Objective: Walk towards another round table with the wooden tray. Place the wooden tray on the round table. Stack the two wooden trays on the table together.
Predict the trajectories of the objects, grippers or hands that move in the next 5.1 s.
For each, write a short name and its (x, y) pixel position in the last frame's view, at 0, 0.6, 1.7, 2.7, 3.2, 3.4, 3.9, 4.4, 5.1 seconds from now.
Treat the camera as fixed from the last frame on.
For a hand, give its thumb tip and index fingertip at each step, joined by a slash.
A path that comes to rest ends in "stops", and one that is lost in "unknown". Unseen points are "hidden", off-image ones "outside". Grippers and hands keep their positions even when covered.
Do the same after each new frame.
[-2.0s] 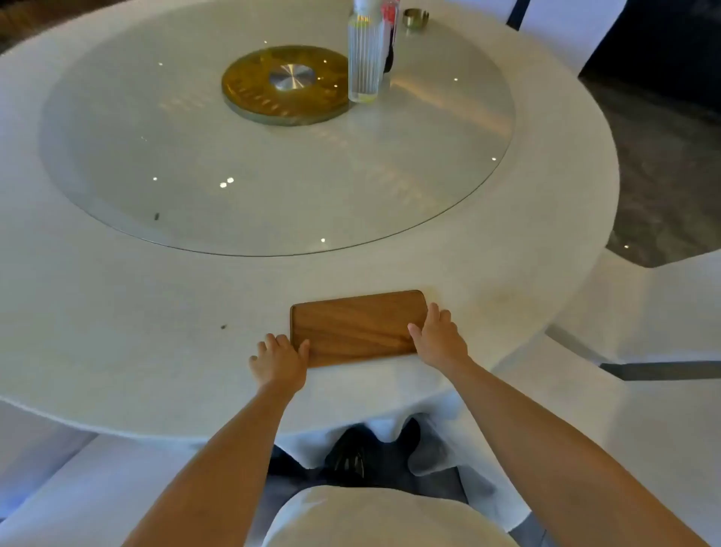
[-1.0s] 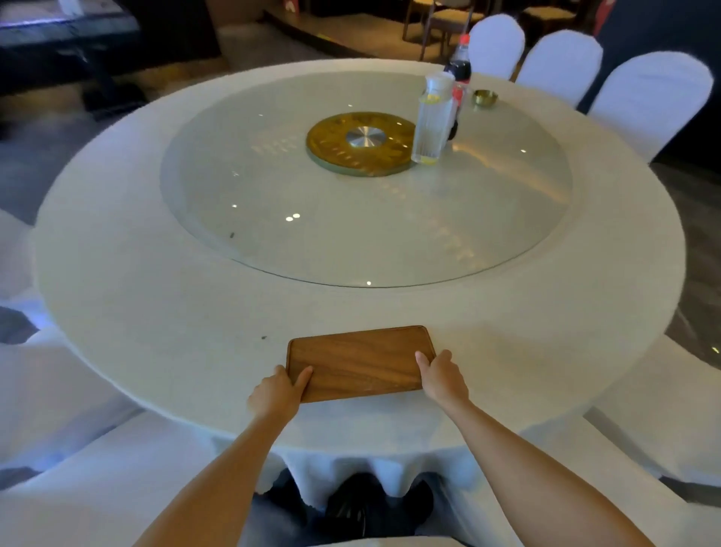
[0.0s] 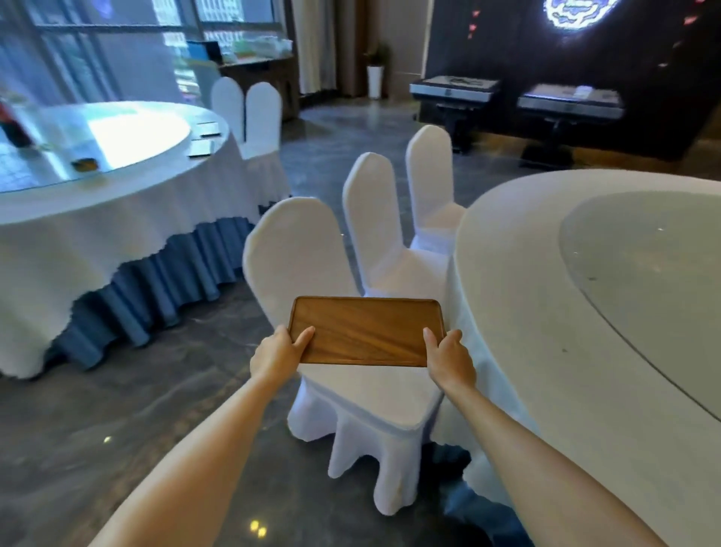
light brown wooden tray: (366, 330) (123, 300) (151, 178) (231, 126) (228, 120) (219, 120) (189, 125) (200, 140) (203, 144)
left hand: (308, 324)/(287, 340) (61, 307)/(42, 333) (117, 181)/(111, 196) (213, 131)/(207, 139) (211, 128)/(207, 134) (203, 129)/(202, 138) (179, 137)/(185, 144) (196, 154)/(205, 162) (197, 156)/(204, 165)
right hand: (429, 327)/(445, 338) (187, 286)/(212, 296) (183, 172)/(200, 180) (251, 120)/(260, 126) (245, 115)/(252, 119) (234, 114)/(240, 118) (197, 120)/(203, 125) (199, 136)/(204, 138) (203, 141)/(206, 144)

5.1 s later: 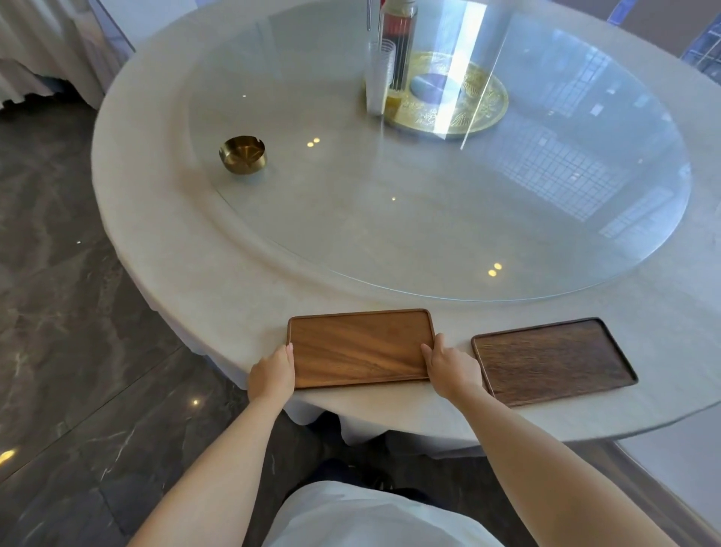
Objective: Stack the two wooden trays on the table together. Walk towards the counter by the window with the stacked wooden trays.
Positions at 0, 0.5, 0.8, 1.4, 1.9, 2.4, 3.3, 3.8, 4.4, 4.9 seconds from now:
dark brown wooden tray: (554, 361) (554, 361) (554, 361) (548, 363) (547, 361) (451, 323) (362, 344) (363, 347) (361, 346) (394, 342)
left hand: (288, 341)/(283, 362) (286, 313)/(278, 329) (373, 290)/(363, 300) (482, 348)/(461, 358) (486, 348)/(468, 367) (374, 308)/(357, 323) (287, 334)/(278, 351) (286, 335)/(282, 353) (311, 338)/(288, 356) (350, 335)/(320, 357)
right hand: (425, 343)/(439, 349) (448, 331)/(459, 339) (514, 323)/(518, 325) (620, 342)/(621, 350) (621, 346)/(623, 367) (530, 311)/(531, 332) (433, 326)/(440, 339) (429, 334)/(442, 344) (422, 332)/(435, 358) (448, 346)/(463, 370)

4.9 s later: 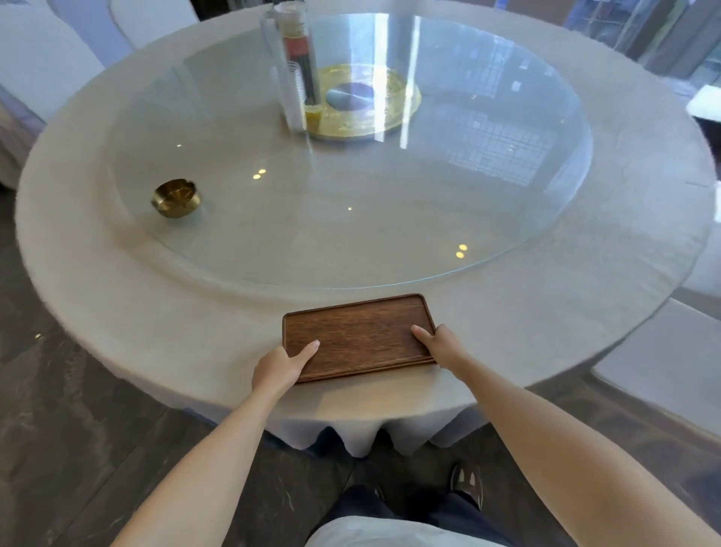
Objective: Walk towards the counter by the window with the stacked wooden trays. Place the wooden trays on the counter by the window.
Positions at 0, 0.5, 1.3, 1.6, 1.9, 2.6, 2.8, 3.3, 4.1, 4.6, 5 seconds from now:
dark brown wooden tray: (359, 336) (588, 342) outside outside outside outside outside outside outside outside outside
left hand: (316, 341)/(293, 371) (542, 316)/(500, 321) outside outside outside outside outside outside outside outside outside
right hand: (411, 325)/(429, 343) (675, 373)/(672, 396) outside unknown

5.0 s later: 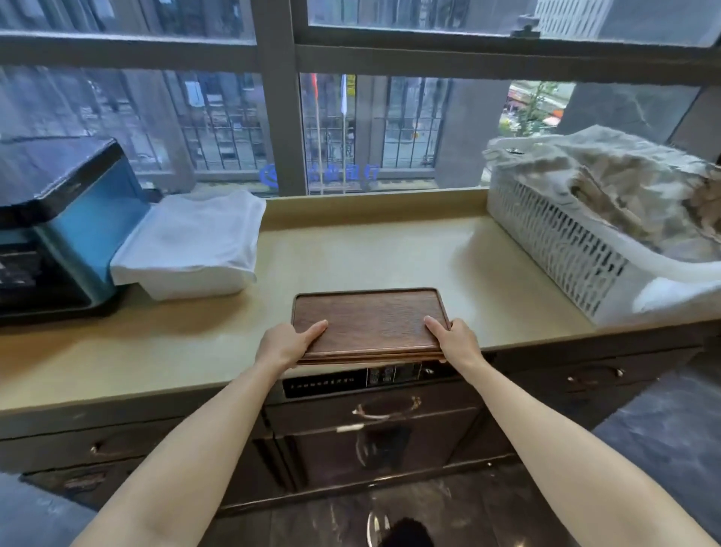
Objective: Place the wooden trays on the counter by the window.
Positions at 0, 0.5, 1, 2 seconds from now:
dark brown wooden tray: (371, 323) (365, 245) (361, 231) (361, 225)
left hand: (326, 320)/(303, 350) (332, 246)/(317, 269) (332, 229)/(318, 247) (333, 219)/(311, 234)
right hand: (424, 315)/(437, 331) (404, 236)/(417, 247) (397, 225)/(405, 236) (396, 217)/(408, 228)

